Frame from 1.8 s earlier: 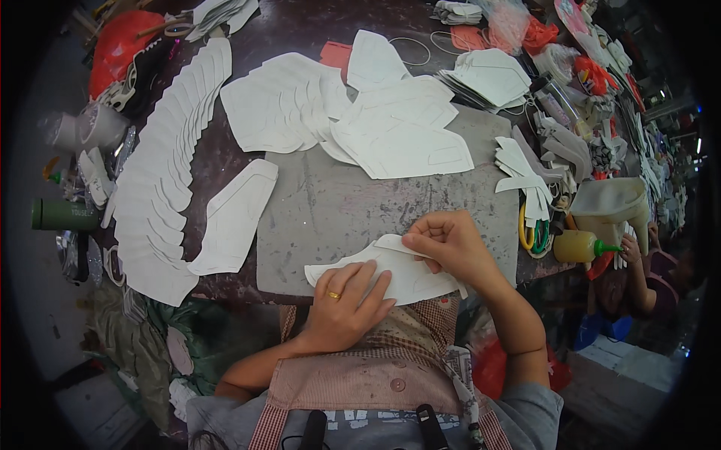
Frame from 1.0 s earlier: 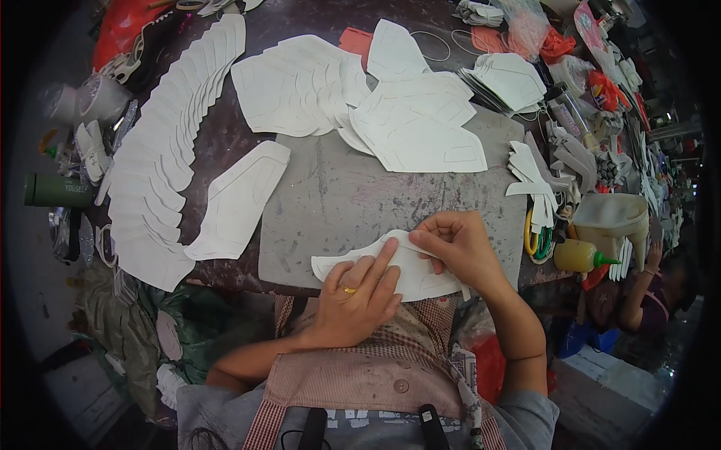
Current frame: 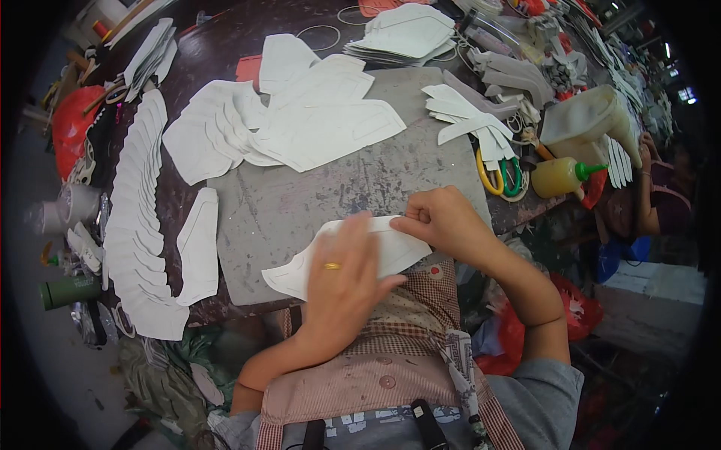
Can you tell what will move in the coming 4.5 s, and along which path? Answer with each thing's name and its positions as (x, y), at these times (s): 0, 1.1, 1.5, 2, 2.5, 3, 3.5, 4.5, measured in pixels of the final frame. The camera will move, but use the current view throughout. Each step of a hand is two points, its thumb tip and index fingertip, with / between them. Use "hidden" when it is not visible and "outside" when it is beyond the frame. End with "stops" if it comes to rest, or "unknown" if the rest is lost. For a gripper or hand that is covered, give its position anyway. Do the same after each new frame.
white fabric shoe panel: (351, 256) (254, 249) (199, 253) stops
white fabric shoe panel: (332, 133) (332, 133) (332, 133) (303, 79) (332, 226) (354, 235) (355, 243) (347, 262)
narrow angled fabric strip: (376, 224) (253, 195) (193, 218) stops
narrow angled fabric strip: hidden hidden (490, 178) (451, 224) (469, 212) (476, 211) (444, 216) (356, 229)
left hand: (397, 286)/(377, 226) (223, 274)/(180, 241) (291, 201)/(271, 144) (284, 95)/(284, 81) (361, 262)/(364, 237) (374, 278)/(342, 226) (364, 284)/(345, 254) (346, 286)/(343, 259)
right hand: (399, 224)/(419, 227) (472, 147)/(457, 124) (487, 184)/(490, 172) (436, 187)/(435, 180) (460, 174)/(456, 166) (463, 162)/(464, 168) (471, 162)/(467, 159) (334, 224)/(345, 226)

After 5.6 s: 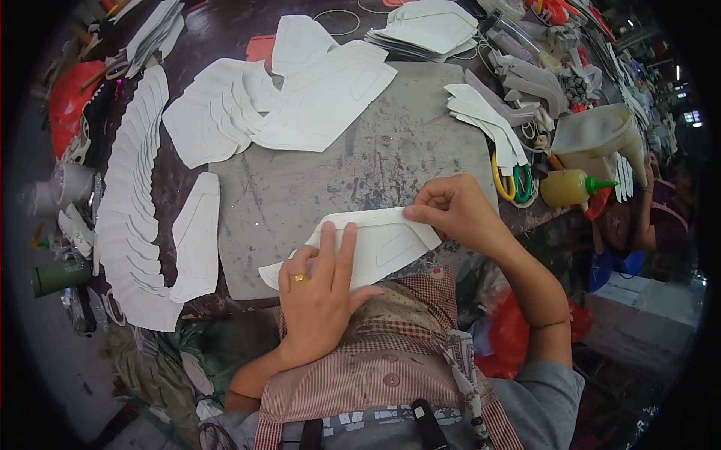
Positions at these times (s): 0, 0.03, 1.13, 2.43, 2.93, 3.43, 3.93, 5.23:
white fabric shoe panel: (363, 250) (363, 250) (357, 242) (194, 242) stops
white fabric shoe panel: (327, 109) (327, 109) (327, 109) (334, 86) (358, 242) (359, 248) (354, 250) (360, 241)
narrow angled fabric strip: (381, 216) (381, 216) (366, 212) (187, 206) stops
narrow angled fabric strip: hidden hidden hidden (464, 228) (482, 218) (352, 215) (346, 214) (371, 205)
left hand: (368, 290)/(343, 241) (370, 289)/(343, 237) (311, 261)/(286, 214) (327, 138)/(318, 98) (361, 297)/(364, 275) (352, 275)/(349, 247) stops
right hand: (409, 212)/(422, 220) (408, 215)/(421, 221) (448, 177)/(444, 164) (457, 199)/(451, 194) (487, 188)/(475, 190) (342, 210)/(348, 206) (347, 210)/(357, 209) (394, 208)/(395, 200)

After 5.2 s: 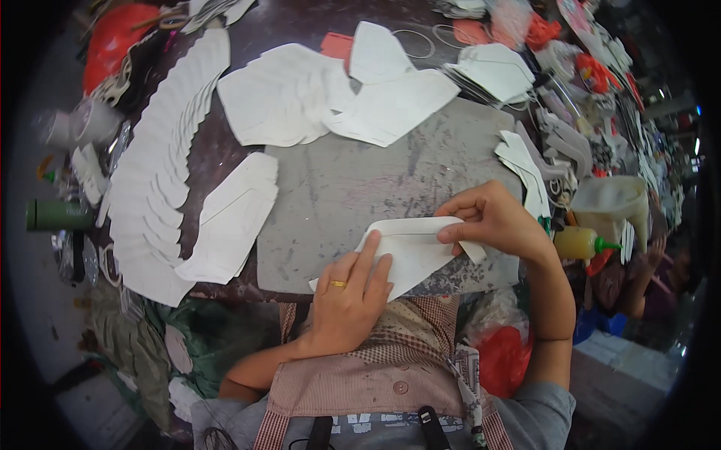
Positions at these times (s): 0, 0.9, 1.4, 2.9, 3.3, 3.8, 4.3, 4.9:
white fabric shoe panel: (397, 256) (383, 251) (388, 249) (234, 227) stops
white fabric shoe panel: (392, 109) (392, 109) (392, 109) (396, 275) (395, 276) (390, 277) (400, 269) (390, 262)
narrow angled fabric strip: (419, 226) (414, 218) (418, 215) (233, 179) stops
narrow angled fabric strip: hidden hidden hidden (494, 256) (391, 245) (392, 243) (419, 237) (413, 237)
left hand: (382, 289)/(385, 259) (446, 289)/(437, 237) (433, 266)/(432, 213) (369, 328)/(379, 306) (383, 305)/(379, 271) (387, 306)/(378, 273) (394, 312)/(382, 267) (434, 315)/(432, 259)
right hand: (440, 233)/(440, 226) (468, 226)/(463, 222) (467, 245)/(477, 239) (494, 229)/(488, 227) (385, 239)/(393, 241) (387, 243)/(395, 243) (441, 232)/(452, 235) (455, 245)/(462, 242)

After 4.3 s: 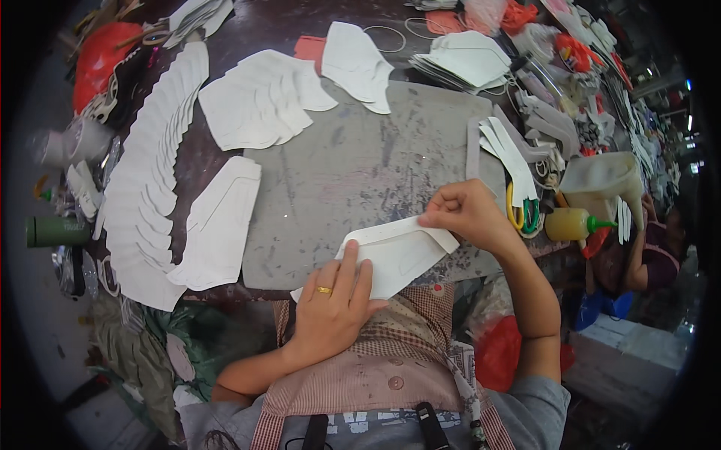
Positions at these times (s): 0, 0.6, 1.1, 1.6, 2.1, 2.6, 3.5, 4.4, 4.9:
white fabric shoe panel: (383, 261) (374, 255) (376, 252) (374, 271) (347, 271) (282, 249) (207, 219) (225, 213) (219, 229)
small stack of white panels: (356, 65) (356, 65) (356, 65) (356, 65) (356, 65) (359, 62) (371, 46) (363, 60) (363, 60)
narrow angled fabric strip: (400, 227) (394, 228) (395, 226) (386, 231) (356, 238) hidden hidden hidden (210, 177)
narrow angled fabric strip: (473, 152) (473, 152) (473, 152) (472, 131) (433, 172) (436, 178) (479, 241) (473, 239) (473, 242)
left hand: (381, 305)/(364, 260) (424, 306)/(415, 249) (430, 280)/(424, 229) (333, 258)/(310, 206) (318, 279)/(300, 250) (330, 82)/(324, 46) (362, 40)/(331, 24) (222, 207)/(197, 176) (223, 220)/(220, 191)
right hand: (422, 221)/(434, 223) (437, 233)/(445, 230) (448, 249)/(453, 238) (458, 152)/(469, 130) (464, 197)/(451, 170) (452, 195)/(450, 174) (484, 202)/(481, 204) (468, 210)/(468, 205) (471, 212)/(470, 207)

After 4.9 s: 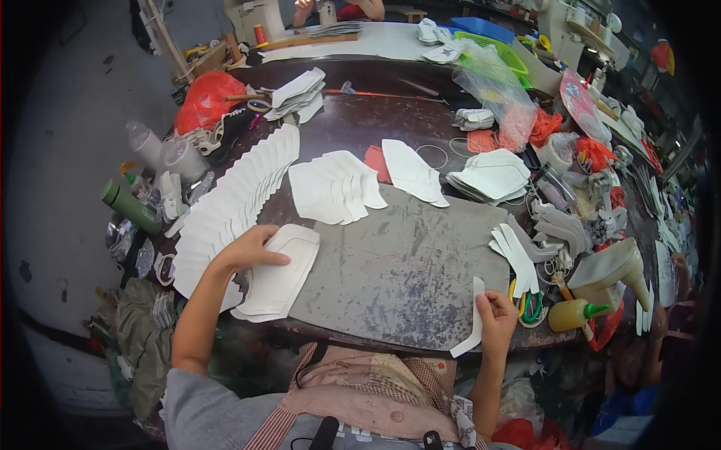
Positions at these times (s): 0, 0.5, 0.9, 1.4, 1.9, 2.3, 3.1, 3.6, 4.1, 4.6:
white fabric shoe panel: (278, 273) (489, 167) (496, 179) (492, 173) stops
small stack of white panels: (412, 172) (412, 172) (412, 172) (412, 172) (412, 172) (412, 172) (412, 172) (415, 168) (415, 226) (414, 218)
narrow angled fabric strip: (287, 232) (515, 137) hidden hidden hidden hidden hidden hidden hidden hidden
narrow angled fabric strip: (475, 321) (469, 323) (495, 324) hidden hidden hidden hidden hidden hidden hidden
bunch of white angled strips: (516, 256) (516, 256) (516, 256) (513, 254) (517, 259) (509, 249) (544, 275) (554, 287) stops
left hand: (288, 265)/(290, 245) (516, 163)/(523, 151) (512, 173)/(531, 147) (498, 281)/(521, 263) (503, 266)/(520, 255) (466, 248)/(476, 206) (451, 278)/(468, 254) (336, 242)/(332, 209) (407, 224)/(406, 200) (391, 214)/(403, 192)
right hand: (478, 298)/(479, 294) (470, 301)/(470, 299) (492, 300)/(492, 293) (525, 253)/(527, 243) (540, 254)/(544, 236) (507, 269)/(520, 246) (551, 299)/(562, 251) (430, 199)/(441, 182) (473, 262)/(486, 234) (569, 227)/(566, 211)

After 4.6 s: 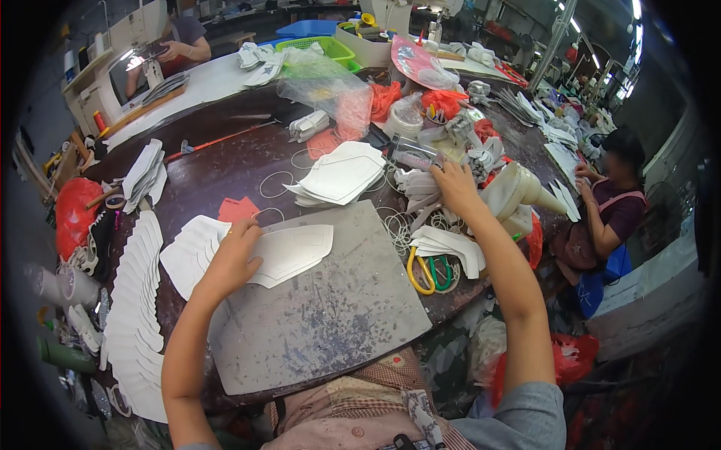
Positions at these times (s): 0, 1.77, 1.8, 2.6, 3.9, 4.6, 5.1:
small stack of white panels: (284, 252) (307, 316) (305, 319) (278, 244) stops
white fabric shoe panel: hidden hidden hidden (304, 316) (289, 338) (302, 336) (301, 341)
stack of grey-backed strips: (424, 189) (338, 249) stops
narrow angled fabric strip: hidden hidden hidden (388, 307) (316, 361) (336, 360) (334, 360)
left hand: (260, 259)/(261, 234) (285, 340)/(294, 329) (285, 347)/(294, 341) (290, 329)/(278, 298) (310, 392)/(269, 366) (327, 397)/(307, 373) (314, 390)/(315, 367)
right hand: (445, 183)/(435, 170) (352, 220)/(352, 219) (328, 250)/(329, 247) (389, 308)/(386, 307) (314, 360)/(322, 358) (345, 359)/(345, 347) (350, 350)/(356, 347)

